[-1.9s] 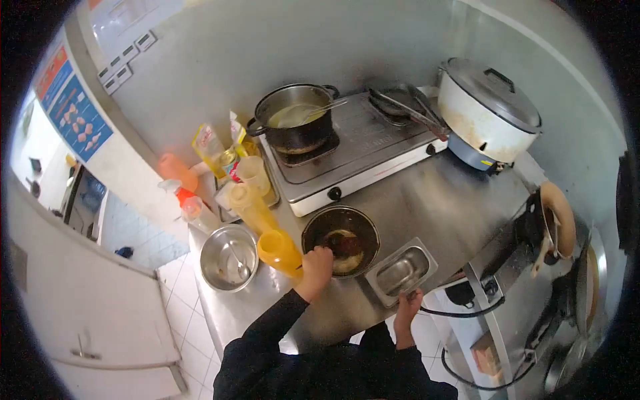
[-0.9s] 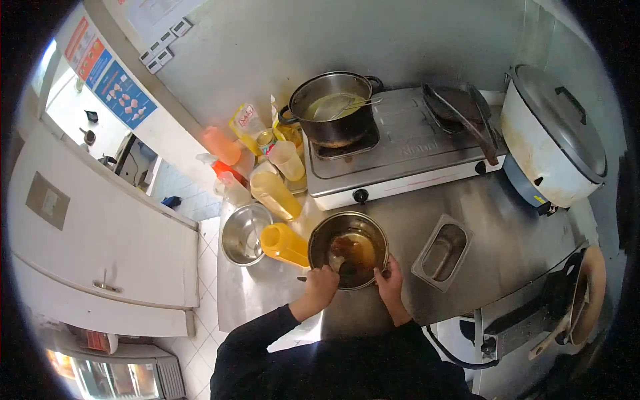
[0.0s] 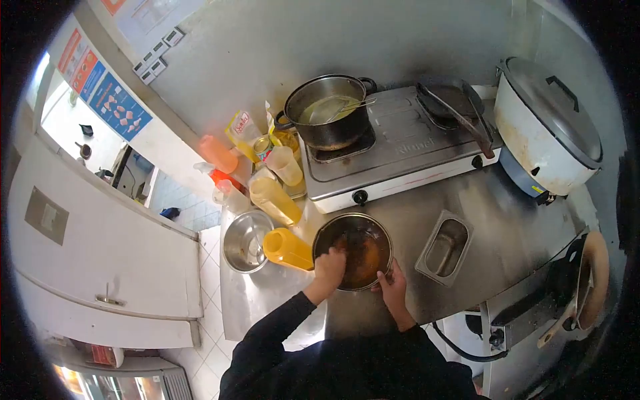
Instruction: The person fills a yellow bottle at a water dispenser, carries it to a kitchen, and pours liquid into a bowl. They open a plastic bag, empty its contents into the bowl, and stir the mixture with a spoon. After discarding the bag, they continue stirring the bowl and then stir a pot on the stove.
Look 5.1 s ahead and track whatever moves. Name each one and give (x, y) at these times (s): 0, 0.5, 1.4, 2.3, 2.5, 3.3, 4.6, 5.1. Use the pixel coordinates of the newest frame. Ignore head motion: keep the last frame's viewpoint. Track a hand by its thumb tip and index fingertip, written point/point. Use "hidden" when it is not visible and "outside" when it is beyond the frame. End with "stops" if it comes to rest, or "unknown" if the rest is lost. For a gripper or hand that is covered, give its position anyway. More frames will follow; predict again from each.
steel mixing bowl with sauce: (352, 251) (352, 253) (352, 254) (356, 255) (355, 256) (354, 262) (351, 265) (347, 268)
dark stirring spoon: (347, 250) (349, 273) (347, 267) (342, 257) (344, 269) (347, 259) (355, 268) (331, 287)
left hand: (336, 257)/(336, 256) (342, 278)/(342, 276) (337, 273)/(335, 274) (335, 267)/(334, 268) (336, 274)/(335, 273) (336, 270)/(340, 264) (340, 284)/(346, 273) (324, 294)/(326, 289)
right hand: (380, 270)/(389, 254) (381, 271)/(390, 254) (380, 275)/(391, 259) (378, 280)/(391, 264) (378, 282)/(391, 267) (381, 286)/(393, 270) (378, 287)/(391, 271) (373, 291)/(385, 274)

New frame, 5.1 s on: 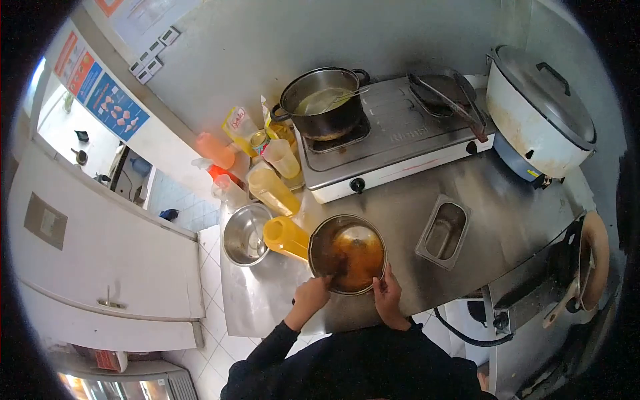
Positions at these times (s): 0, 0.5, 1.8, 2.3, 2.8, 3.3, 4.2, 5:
dark stirring spoon: (332, 274) (348, 247) (339, 245) (352, 252) (349, 262) (344, 267) (358, 251) (355, 242)
left hand: (326, 282)/(328, 277) (335, 263)/(342, 252) (328, 262)/(334, 250) (339, 261)/(338, 261) (334, 264)/(332, 265) (331, 274)/(329, 274) (344, 258)/(342, 258) (342, 253)/(341, 255)

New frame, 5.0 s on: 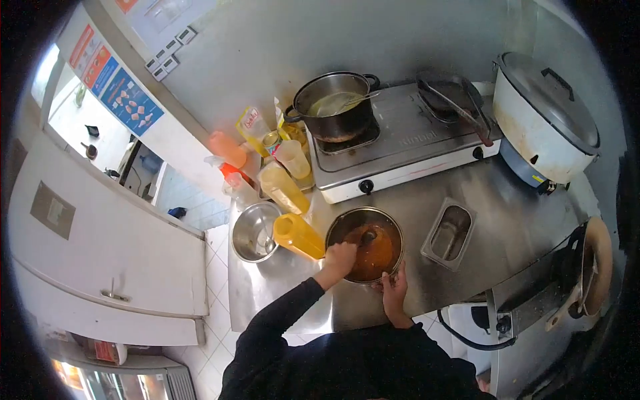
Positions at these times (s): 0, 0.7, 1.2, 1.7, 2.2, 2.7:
right hand: (385, 270)/(401, 254) (386, 270)/(403, 255) (385, 270)/(400, 255) (387, 270)/(402, 255) (380, 273)/(397, 261) (371, 276)/(393, 265)

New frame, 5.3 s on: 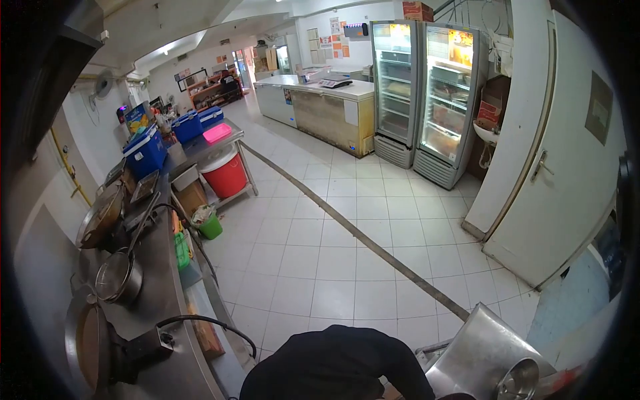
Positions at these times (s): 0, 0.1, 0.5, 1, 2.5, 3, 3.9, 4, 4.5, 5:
steel mixing bowl with sauce: hidden (458, 397) outside outside outside outside outside outside outside outside

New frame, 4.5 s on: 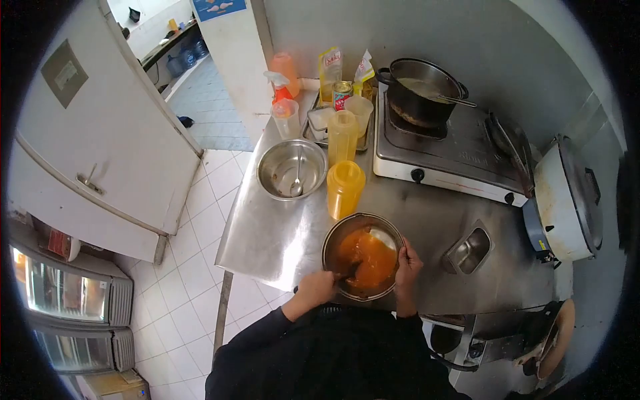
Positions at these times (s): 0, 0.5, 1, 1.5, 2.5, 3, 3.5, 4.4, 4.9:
dark stirring spoon: (346, 275) (360, 242) (345, 273) (367, 245) (372, 254) (347, 237) (340, 249) (343, 251) (374, 259)
left hand: (334, 282)/(341, 273) (354, 250)/(356, 242) (332, 277)/(335, 274) (349, 253)/(356, 246) (359, 259)/(365, 252) (327, 251)/(338, 241) (329, 258)/(334, 250) (328, 259)/(328, 258) (369, 263)/(367, 260)
right hand: (403, 246)/(402, 234) (404, 245)/(402, 235) (403, 240)/(401, 229) (405, 243)/(403, 234) (403, 245)/(402, 235) (403, 245)/(403, 235) (401, 246)/(402, 237) (405, 253)/(407, 242) (410, 254)/(410, 245)

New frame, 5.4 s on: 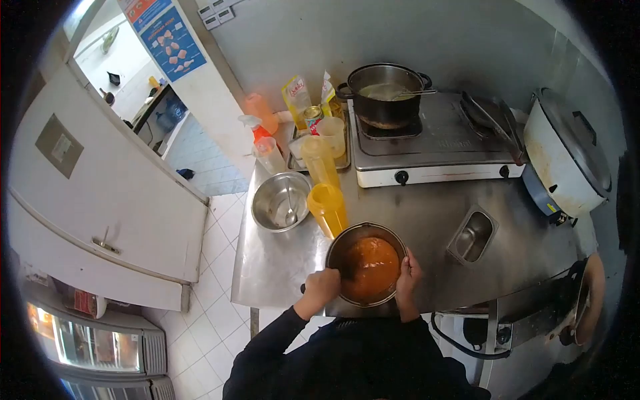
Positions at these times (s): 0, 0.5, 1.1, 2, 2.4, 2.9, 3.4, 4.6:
dark stirring spoon: (345, 272) (363, 255) (364, 286) (353, 291) (346, 259) (357, 292) (344, 253) (335, 280)
left hand: (335, 277)/(331, 281) (359, 265)/(358, 259) (357, 294)/(357, 287) (345, 298)/(350, 289) (335, 272)/(344, 260) (346, 298)/(351, 292) (327, 264)/(335, 258) (324, 284)/(324, 282)
right hand: (407, 254)/(406, 246) (400, 255)/(399, 246) (399, 255)/(398, 245) stops

